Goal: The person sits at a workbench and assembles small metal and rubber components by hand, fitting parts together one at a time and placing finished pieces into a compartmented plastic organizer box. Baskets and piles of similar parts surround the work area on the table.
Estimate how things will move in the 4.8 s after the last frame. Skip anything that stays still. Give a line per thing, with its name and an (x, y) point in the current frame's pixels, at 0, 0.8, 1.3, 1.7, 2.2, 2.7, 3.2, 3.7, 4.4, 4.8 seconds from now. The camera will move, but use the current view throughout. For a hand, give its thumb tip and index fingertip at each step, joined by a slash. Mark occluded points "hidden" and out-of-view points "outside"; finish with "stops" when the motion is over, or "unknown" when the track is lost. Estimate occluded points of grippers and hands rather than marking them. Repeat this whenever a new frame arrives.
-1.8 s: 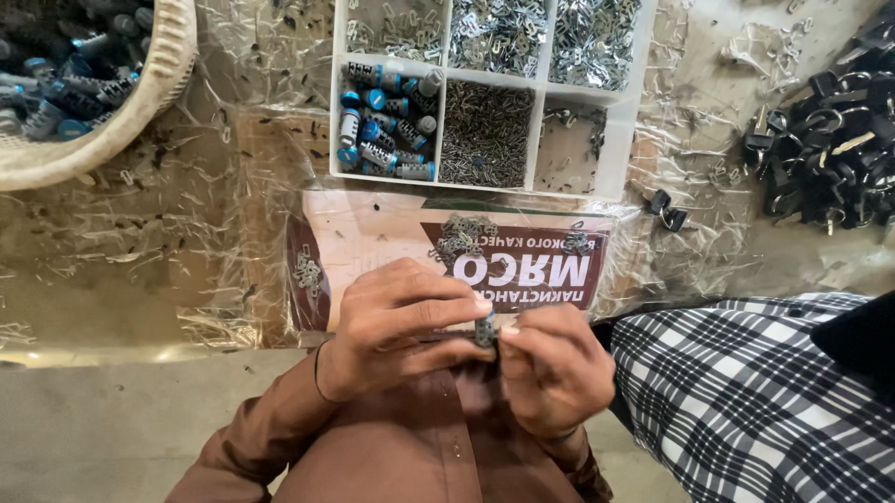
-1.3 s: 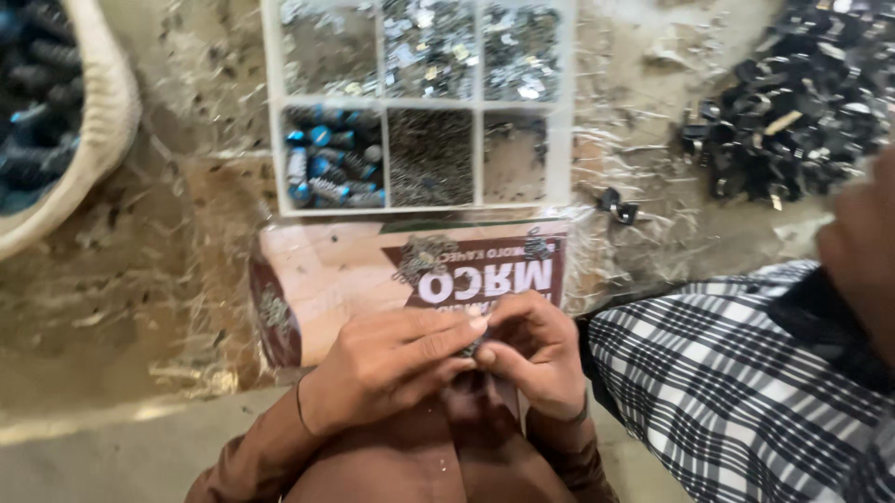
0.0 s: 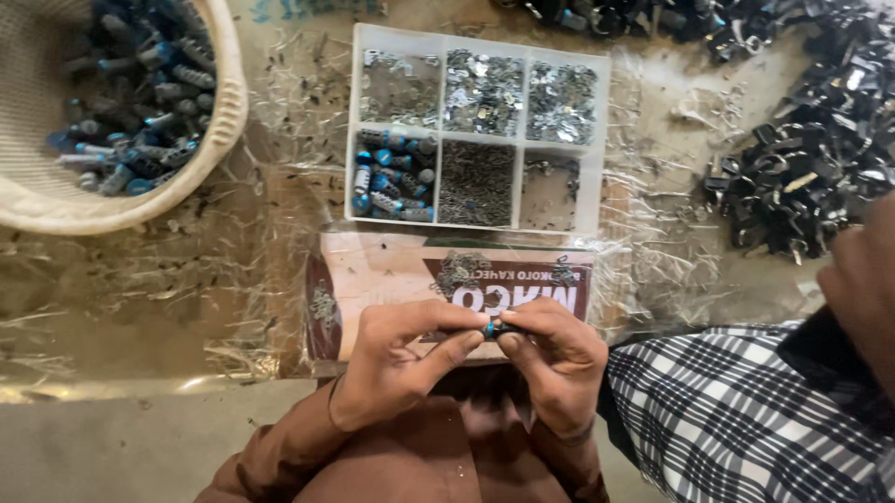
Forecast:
grey lock cylinder with blue cap: hidden hidden hidden hidden hidden hidden (515, 305) (529, 337) (593, 310) (568, 323)
left hand: (472, 340)/(479, 318) (367, 261)/(365, 246) (369, 167)/(380, 142) (378, 167)/(400, 140) (368, 152)/(380, 139) (434, 210)/(449, 184) (446, 245)/(483, 216) (486, 343)/(513, 302) (507, 310)/(504, 256) (476, 300)/(486, 266)
right hand: (504, 337)/(507, 320) (576, 264)/(581, 209) (502, 290)/(497, 263) (472, 291)/(463, 271) (480, 275)/(482, 251) (472, 217)/(486, 184) (551, 260)/(572, 235) (525, 345)/(525, 322) (603, 327)/(608, 300) (593, 342)/(585, 318)

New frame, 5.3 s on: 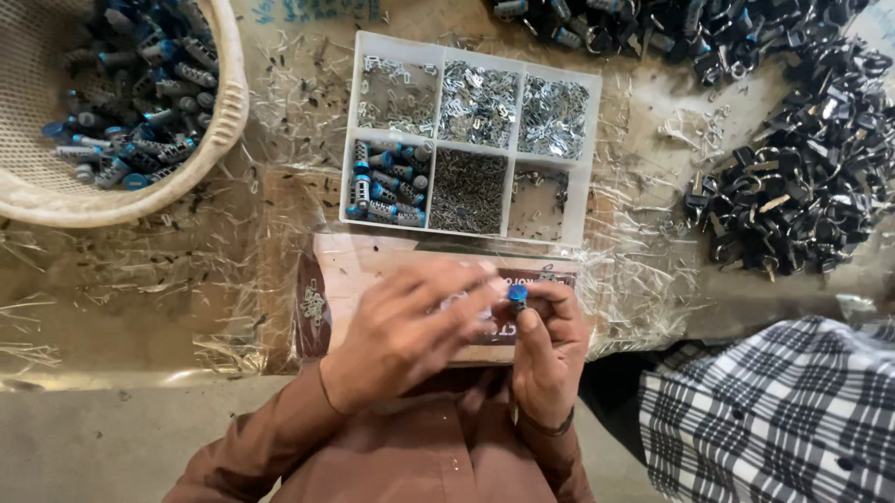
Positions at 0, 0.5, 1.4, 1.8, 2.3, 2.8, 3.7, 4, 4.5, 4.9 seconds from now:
grey lock cylinder with blue cap: (517, 298) (440, 244) (446, 167) (443, 168) (445, 171) (444, 171) (442, 169) (437, 157) (436, 161) (435, 165)
left hand: (478, 328)/(492, 286) (441, 264)/(440, 218) (442, 191)/(447, 149) (442, 194)/(448, 151) (443, 195)/(450, 154) (441, 194)/(448, 154) (442, 192)/(445, 149) (440, 185)/(438, 136) (439, 188)/(438, 142) (437, 193)/(434, 142)
right hand: (531, 315)/(531, 291) (515, 257)/(530, 233) (471, 184)/(473, 173) (468, 186)/(472, 173) (473, 174)/(475, 176) (471, 175)/(473, 174) (478, 168)/(481, 162) (478, 166)/(489, 151) (481, 171)/(490, 157) (474, 178)/(473, 179)

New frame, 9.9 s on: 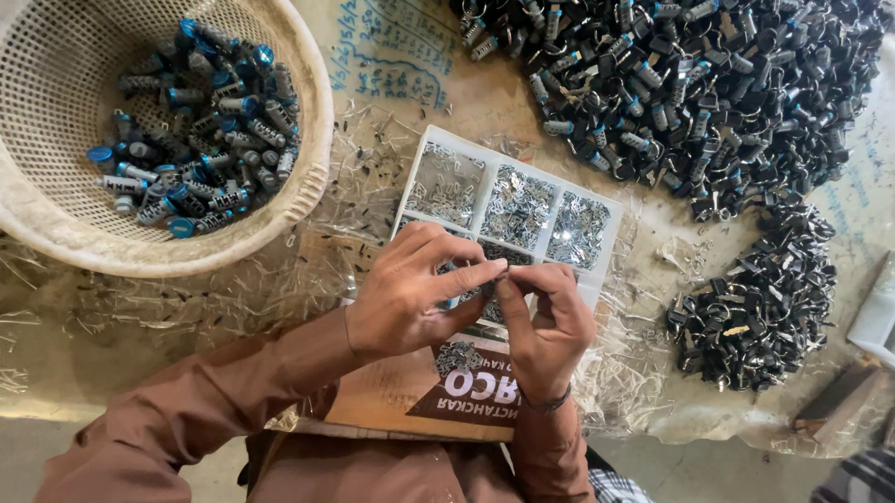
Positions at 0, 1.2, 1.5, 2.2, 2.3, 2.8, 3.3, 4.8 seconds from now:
left hand: (477, 299)/(502, 265) (488, 292)/(507, 257) (493, 293)/(509, 261) (488, 296)/(515, 277) (491, 300)/(512, 279) (490, 298)/(507, 278) (496, 302)/(507, 274) (499, 310)/(500, 273)
right hand: (502, 284)/(515, 272) (497, 272)/(512, 258) (514, 288)/(526, 275) (500, 292)/(508, 283) (506, 294)/(509, 287) (497, 297)/(505, 290) (522, 298)/(530, 289) (688, 330)/(690, 321)

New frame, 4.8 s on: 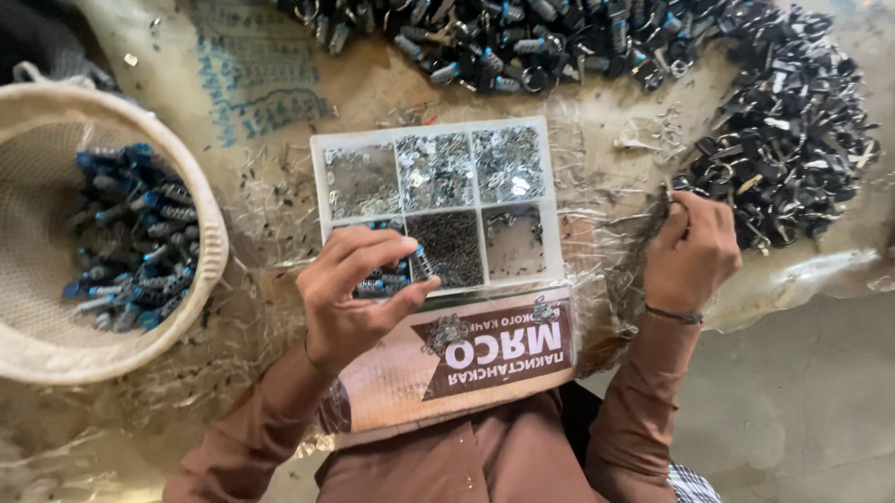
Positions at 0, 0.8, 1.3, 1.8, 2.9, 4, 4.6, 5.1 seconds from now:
grey lock cylinder with blue cap: (422, 263) (479, 409) (480, 389) (441, 384) (474, 402) (488, 394) (491, 384) (494, 391)
black-headed keys on a ring: (674, 193) (591, 227) (624, 261) stops
left hand: (432, 279)/(406, 245) (483, 426)/(470, 387) (483, 409)/(472, 367) (449, 402)/(426, 369) (475, 417)/(464, 384) (482, 409)/(485, 375) (486, 402)/(483, 365) (489, 409)/(486, 374)
right hand: (678, 210)/(676, 200) (583, 238)/(594, 220) (633, 268)/(641, 244) (493, 395)/(499, 359) (494, 424)/(488, 415) (502, 386)/(505, 362) (503, 397)/(513, 357) (502, 392)/(516, 366)

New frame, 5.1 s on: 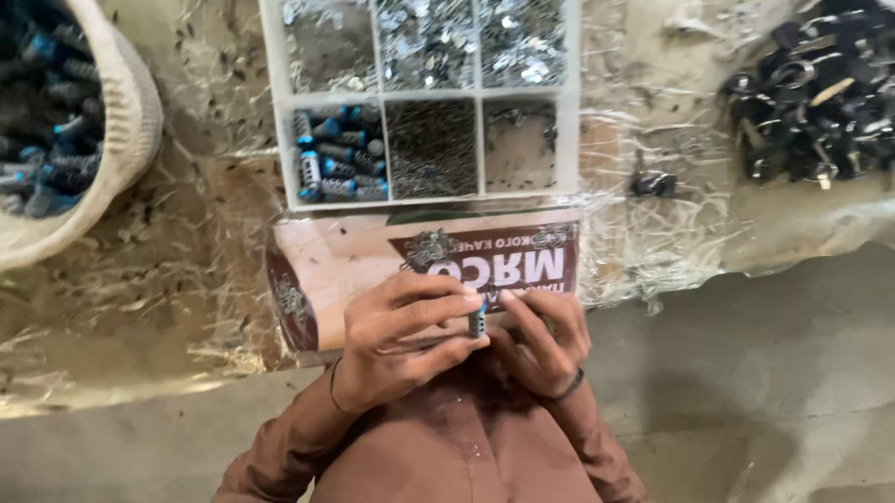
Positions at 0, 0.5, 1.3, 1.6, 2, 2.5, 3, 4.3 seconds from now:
grey lock cylinder with blue cap: (477, 319) (483, 334) (465, 331) (461, 331) (349, 338) (265, 332) (316, 332) (454, 348)
left hand: (470, 338)/(468, 298) (479, 354)/(477, 313) (458, 354)/(454, 313) (458, 351)/(458, 313) (354, 364)/(324, 323) (284, 352)/(239, 318) (330, 345)/(295, 312) (448, 365)/(445, 329)
right hand: (489, 321)/(507, 294) (510, 345)/(513, 338) (484, 342)/(490, 335) (485, 331)/(488, 321) (391, 359)/(382, 335) (369, 349)/(359, 317) (415, 350)/(387, 334) (483, 356)/(488, 356)

